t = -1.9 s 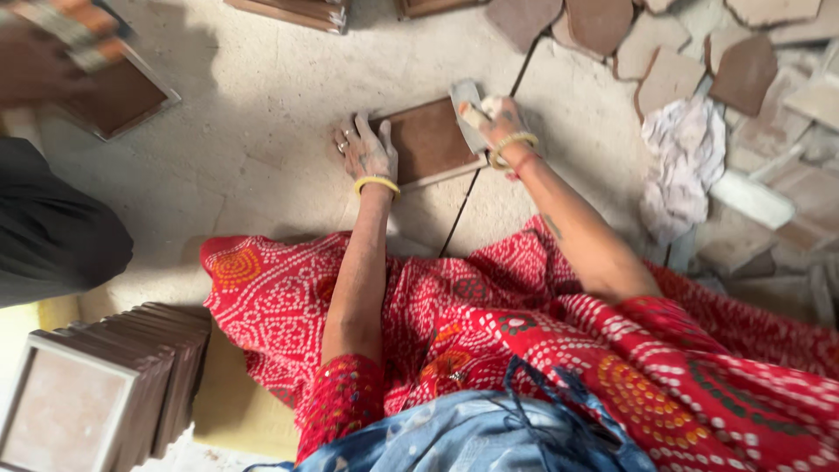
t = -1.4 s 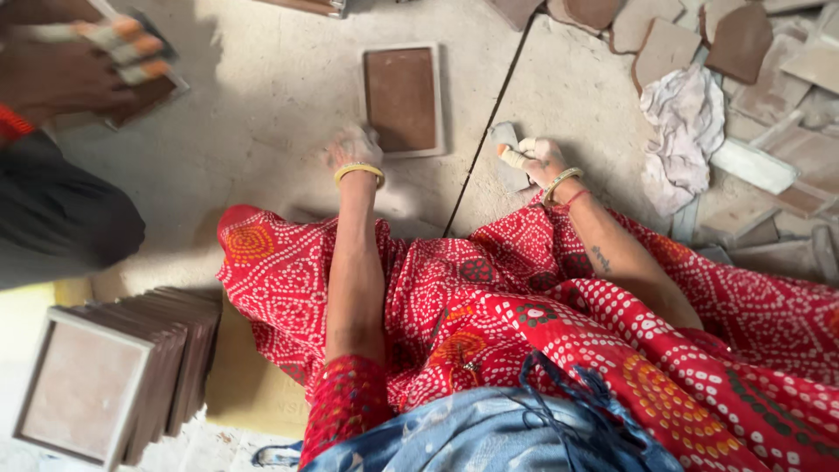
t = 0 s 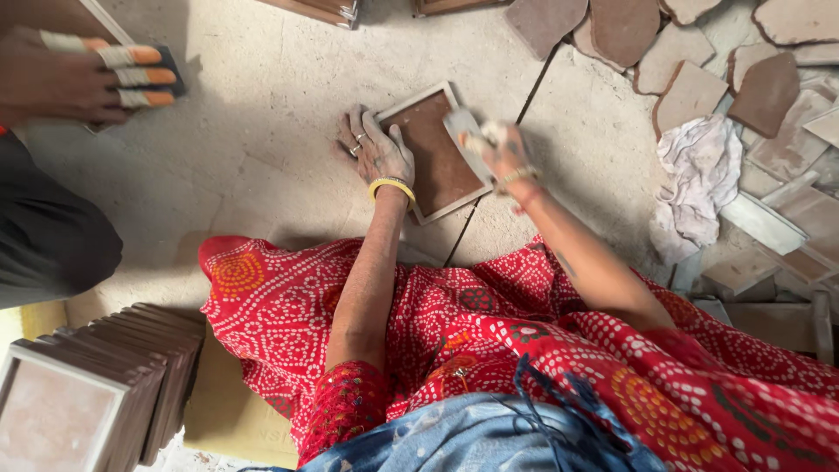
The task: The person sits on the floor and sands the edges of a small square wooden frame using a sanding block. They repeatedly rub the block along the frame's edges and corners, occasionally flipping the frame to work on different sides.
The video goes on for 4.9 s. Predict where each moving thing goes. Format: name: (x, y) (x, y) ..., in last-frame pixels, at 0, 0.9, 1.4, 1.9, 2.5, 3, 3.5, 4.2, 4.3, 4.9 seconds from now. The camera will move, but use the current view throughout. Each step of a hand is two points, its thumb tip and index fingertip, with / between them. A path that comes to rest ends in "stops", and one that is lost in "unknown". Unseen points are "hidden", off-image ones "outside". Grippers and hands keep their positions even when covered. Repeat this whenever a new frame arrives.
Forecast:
small brown wooden frame with pale edges: (431, 152) (431, 145) (417, 128) (423, 144) (424, 153) (430, 152) (429, 148) (431, 153) (431, 149) (416, 129)
grey folded sandpaper block: (468, 143) (483, 160) (511, 179) (492, 168) (486, 154) (476, 123) (476, 120) (468, 101) (462, 87) (516, 178)
left hand: (394, 129)/(371, 112) (390, 117)/(379, 97) (375, 148)/(349, 147) (373, 124)/(353, 107) (375, 132)/(366, 119) (376, 132)/(370, 119) (376, 129)/(367, 116) (376, 132)/(367, 121) (375, 133)/(367, 122) (366, 118)/(339, 124)
right hand: (466, 142)/(480, 143) (493, 165)/(504, 142) (505, 179)/(513, 185) (488, 165)/(500, 158) (491, 156)/(501, 138) (489, 133)/(499, 113) (481, 118)/(496, 103) (480, 115)/(488, 97) (463, 86)/(479, 78) (509, 178)/(518, 175)

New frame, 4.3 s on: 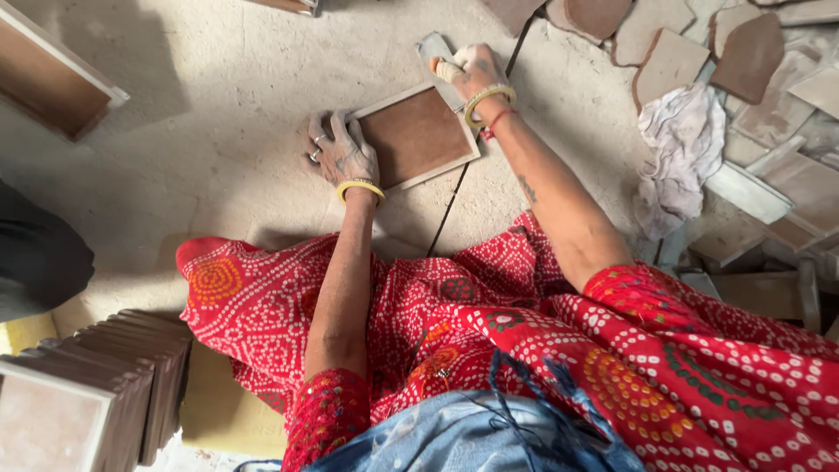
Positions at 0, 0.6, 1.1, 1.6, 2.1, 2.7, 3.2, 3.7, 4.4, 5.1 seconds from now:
small brown wooden frame with pale edges: (412, 135) (396, 116) (396, 124) (400, 133) (401, 139) (401, 134) (398, 125) (393, 136) (387, 115) (395, 128)
grey folded sandpaper block: (440, 68) (501, 159) (472, 159) (450, 139) (418, 70) (429, 81) (479, 163) (430, 122) (464, 166) (456, 162)
left hand: (354, 122)/(345, 111) (343, 107)/(317, 114) (353, 101)/(317, 85) (356, 119)/(330, 94) (355, 122)/(332, 98) (358, 117)/(334, 92) (355, 112)/(330, 85) (354, 121)/(323, 101) (355, 120)/(323, 109) (385, 99)/(335, 64)
right hand: (441, 68)/(457, 58) (495, 160)/(504, 156) (468, 162)/(479, 165) (456, 150)/(464, 148) (430, 78)/(439, 57) (426, 86)/(437, 56) (477, 166)/(486, 169) (434, 123)/(438, 116) (454, 166)/(463, 168) (449, 159)/(468, 166)

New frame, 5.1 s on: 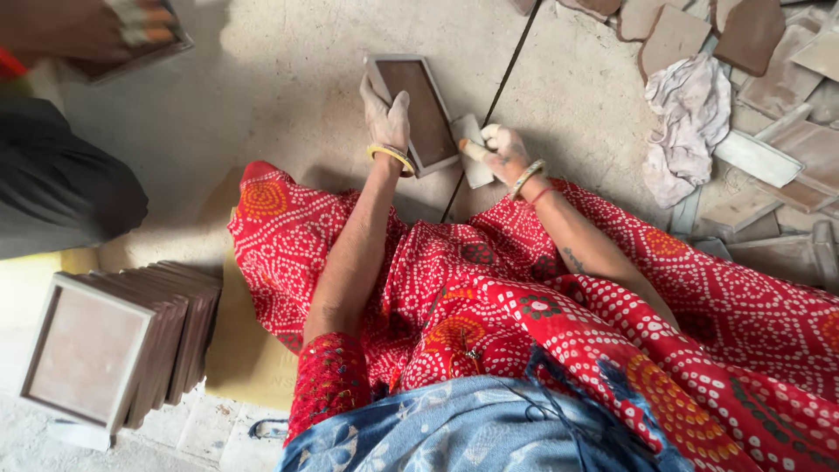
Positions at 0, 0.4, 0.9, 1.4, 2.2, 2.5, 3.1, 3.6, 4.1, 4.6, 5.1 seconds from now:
small brown wooden frame with pale edges: (416, 113) (429, 111) (439, 118) (437, 123) (439, 123) stops
grey folded sandpaper block: (472, 148) (473, 139) (447, 81) (447, 81) (451, 89) (477, 78) (478, 75) (470, 60) (466, 56) (490, 89) (495, 110)
left hand: (407, 84)/(362, 54) (405, 56)/(388, 33) (416, 61)/(407, 46) (407, 57)/(406, 57) (411, 59)/(410, 60) (415, 59)/(415, 59) stops
right hand: (465, 144)/(483, 153) (463, 138)/(479, 143) (442, 88)/(456, 94) (439, 80)/(451, 89) (459, 98)/(458, 96) (461, 77)/(466, 80) (451, 86)/(461, 90) (443, 71)/(447, 81) (439, 71)/(448, 79) (466, 104)/(463, 96) (457, 114)/(461, 119)

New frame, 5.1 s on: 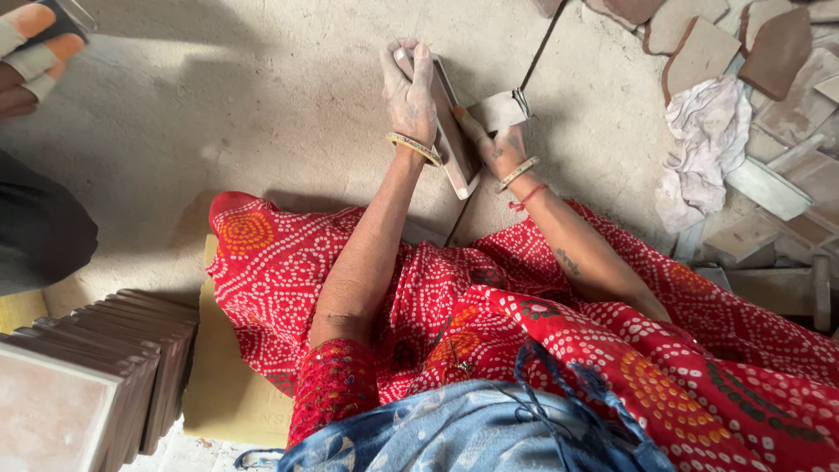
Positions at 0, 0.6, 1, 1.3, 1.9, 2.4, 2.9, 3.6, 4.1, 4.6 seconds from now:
small brown wooden frame with pale edges: (444, 123) (448, 132) (446, 130) (444, 129) (444, 127) (448, 130) (447, 128) (449, 128) (441, 126) (416, 126)
grey folded sandpaper block: (498, 111) (474, 54) (480, 66) (465, 55) (503, 150) (502, 118) (465, 65) (486, 95) (509, 150) (526, 127)
left hand: (418, 52)/(415, 47) (418, 56)/(413, 51) (416, 56)/(409, 50) (412, 56)/(407, 50) (418, 57)/(414, 53) (422, 57)/(417, 54) (423, 55)/(415, 50) (423, 54)/(418, 52) (416, 47)/(415, 52) (402, 84)/(364, 60)
right hand: (457, 114)/(460, 118) (442, 65)/(451, 71) (442, 73)/(451, 65) (448, 67)/(442, 52) (473, 144)/(474, 147) (483, 120)/(457, 100) (450, 72)/(478, 55) (472, 102)/(456, 74) (475, 148)/(477, 150) (489, 120)/(493, 133)

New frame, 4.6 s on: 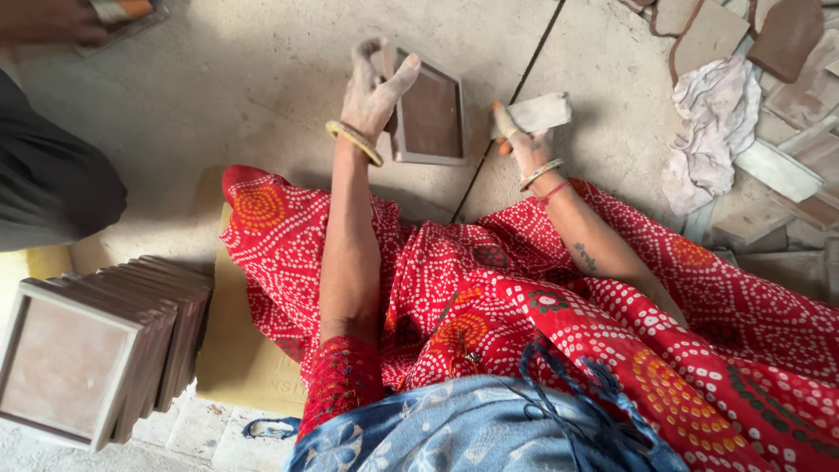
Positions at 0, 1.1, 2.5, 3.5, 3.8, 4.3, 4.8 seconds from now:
small brown wooden frame with pale edges: (426, 110) (451, 119) (454, 113) (458, 116) stops
grey folded sandpaper block: (535, 114) (512, 98) (514, 85) (516, 75) (521, 82) (530, 107) (522, 140)
left hand: (413, 68)/(377, 46) (436, 75)/(426, 61) (437, 70)/(426, 51) (449, 77)/(438, 57) stops
right hand: (498, 107)/(502, 121) (470, 100)/(474, 98) (474, 97)/(478, 98) (479, 86)/(484, 92) (481, 87)/(484, 94) (485, 111)/(490, 112) (491, 142)/(488, 136)

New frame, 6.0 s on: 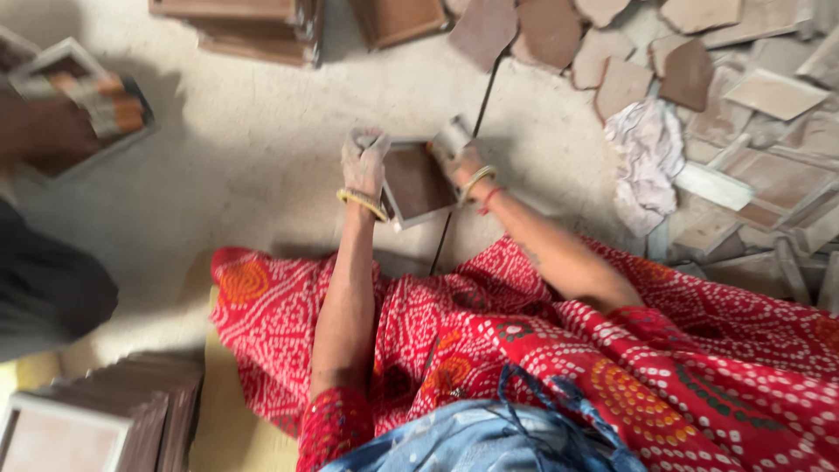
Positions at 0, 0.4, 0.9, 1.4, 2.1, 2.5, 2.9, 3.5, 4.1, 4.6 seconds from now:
small brown wooden frame with pale edges: (414, 182) (376, 123) (404, 161) (414, 178) (416, 180) stops
grey folded sandpaper block: (452, 136) (528, 155) (511, 161) (475, 180) (463, 170) (439, 123) (429, 116) (446, 128) (472, 197) (453, 142)
left hand: (381, 136)/(375, 134) (364, 145)/(338, 128) (380, 128)/(343, 102) (394, 125)/(382, 111) (397, 128)/(384, 115) stops
right hand: (425, 137)/(436, 139) (495, 149)/(495, 166) (476, 171)/(478, 173) (441, 192)/(450, 204) (429, 175)/(438, 171) (407, 139)/(406, 130) (398, 122)/(409, 122) (407, 139)/(407, 125) (448, 207)/(446, 204) (418, 152)/(430, 156)

